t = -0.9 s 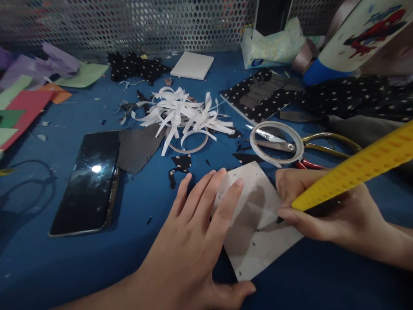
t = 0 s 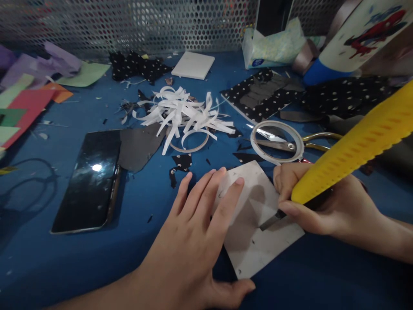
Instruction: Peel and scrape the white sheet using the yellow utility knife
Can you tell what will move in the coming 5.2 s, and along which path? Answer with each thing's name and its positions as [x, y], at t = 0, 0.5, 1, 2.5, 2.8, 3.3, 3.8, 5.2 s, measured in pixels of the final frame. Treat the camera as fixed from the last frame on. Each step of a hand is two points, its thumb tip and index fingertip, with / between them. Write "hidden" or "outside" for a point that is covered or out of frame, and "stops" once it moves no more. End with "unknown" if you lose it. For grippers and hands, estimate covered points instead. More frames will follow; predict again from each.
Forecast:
yellow utility knife: [336, 164] [338, 155] [344, 161] [350, 183] [349, 181] [353, 174] [368, 167] [382, 156]
left hand: [244, 276]/[243, 182] [243, 273]/[240, 180] [241, 273]/[239, 181] [244, 277]/[243, 183] [244, 278]/[242, 184] [246, 278]/[241, 184] [241, 275]/[242, 183] [231, 259]/[245, 189]
right hand: [273, 204]/[291, 209] [275, 193]/[298, 196] [290, 201]/[298, 196] [274, 207]/[302, 204] [276, 203]/[302, 203] [278, 197]/[308, 200] [314, 190]/[315, 193] [285, 215]/[303, 207]

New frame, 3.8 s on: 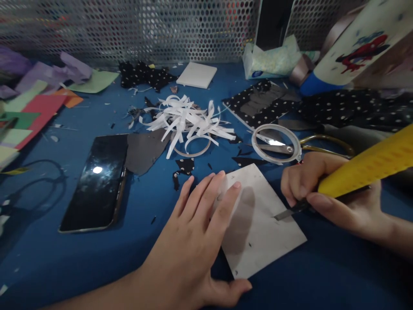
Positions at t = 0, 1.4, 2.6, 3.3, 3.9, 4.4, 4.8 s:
yellow utility knife: [352, 174] [366, 165] [370, 183] [368, 186] [368, 184] [377, 197] [395, 196]
left hand: [240, 277]/[241, 187] [230, 261]/[244, 193] [233, 268]/[243, 190] [236, 271]/[242, 190] stops
right hand: [306, 194]/[308, 197] [281, 218]/[298, 210] [273, 209]/[306, 211] [275, 207]/[310, 212] [276, 212]/[309, 209] [284, 222]/[306, 215] [292, 226]/[308, 217]

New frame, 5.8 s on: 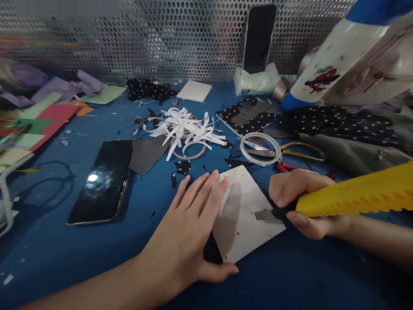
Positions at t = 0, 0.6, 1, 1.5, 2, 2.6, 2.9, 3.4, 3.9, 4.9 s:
yellow utility knife: [336, 199] [328, 196] [330, 193] [329, 200] [328, 187] [321, 213] [319, 213] [309, 194] [315, 210] [311, 204]
right hand: [277, 218]/[286, 207] [269, 218]/[277, 207] [275, 216]/[280, 205] [279, 220]/[283, 209] [282, 208]/[281, 198] [266, 256]/[270, 239] [265, 255]/[272, 240] [253, 232]/[269, 228] [263, 245]/[276, 230] [254, 243]/[269, 232]

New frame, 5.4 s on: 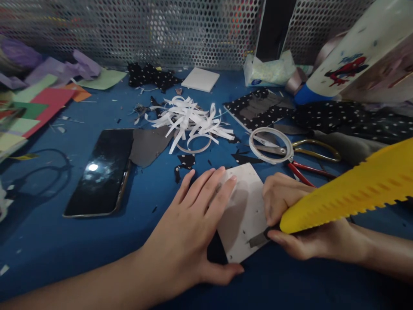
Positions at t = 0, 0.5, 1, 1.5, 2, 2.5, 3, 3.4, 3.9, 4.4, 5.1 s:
yellow utility knife: [328, 201] [324, 191] [324, 182] [324, 180] [325, 179] [326, 179] [327, 177] [329, 175] stops
left hand: [233, 267]/[237, 182] [233, 262]/[238, 181] [232, 257]/[238, 181] [232, 255]/[240, 180] [231, 258]/[238, 182] [231, 258]/[238, 182] [234, 259]/[238, 183] [233, 258]/[238, 182] [233, 261]/[238, 183] [234, 258]/[238, 182] [233, 257]/[237, 182]
right hand: [260, 236]/[281, 230] [261, 224]/[278, 223] [260, 220]/[275, 218] [262, 218]/[275, 215] [264, 213]/[280, 216] [264, 209]/[285, 216] [267, 209]/[287, 214] [268, 208]/[286, 212] [272, 208]/[286, 210] [268, 207]/[291, 208] [267, 207]/[298, 207]

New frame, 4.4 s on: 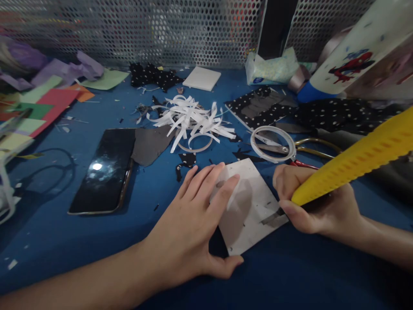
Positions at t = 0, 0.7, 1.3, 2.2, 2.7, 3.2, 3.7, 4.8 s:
yellow utility knife: [333, 173] [334, 172] [335, 172] [335, 175] [336, 173] [336, 171] [347, 172] [359, 161]
left hand: [235, 257]/[239, 181] [234, 256]/[238, 181] [235, 257]/[239, 180] [236, 260]/[239, 181] [236, 261]/[238, 181] [236, 260]/[238, 180] [241, 263]/[237, 177] [246, 271]/[238, 170]
right hand: [269, 206]/[293, 207] [268, 206]/[300, 206] [269, 205]/[302, 207] [272, 203]/[305, 207] [276, 197]/[309, 205] [276, 198]/[311, 205] [276, 205]/[303, 205] [313, 174]/[293, 176]

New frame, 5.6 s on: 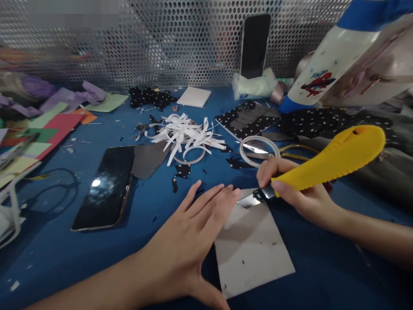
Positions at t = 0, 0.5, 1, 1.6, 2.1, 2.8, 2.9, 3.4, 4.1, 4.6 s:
yellow utility knife: [313, 171] [318, 183] [328, 223] [321, 179] [307, 163] [298, 202] [298, 202] [299, 203] [306, 199] [308, 190]
white square sheet with dark specks: [248, 239] [246, 236] [243, 238] [242, 222] [245, 220] [245, 233] stops
left hand: outside/[241, 193] [232, 301]/[226, 181] [205, 222]/[225, 185] [206, 206]/[219, 175] [212, 209]/[215, 169] [228, 235]/[220, 228] [227, 234]/[219, 230] [222, 220]/[218, 231] [216, 217]/[212, 233] [199, 194]/[209, 214]
right hand: [269, 180]/[266, 188] [268, 193]/[270, 195] [278, 218]/[275, 214] [275, 183]/[265, 183] [281, 163]/[267, 170] [267, 229]/[251, 211] [268, 231]/[251, 213] [268, 232]/[251, 215] [270, 225]/[255, 211] [271, 206]/[260, 193]

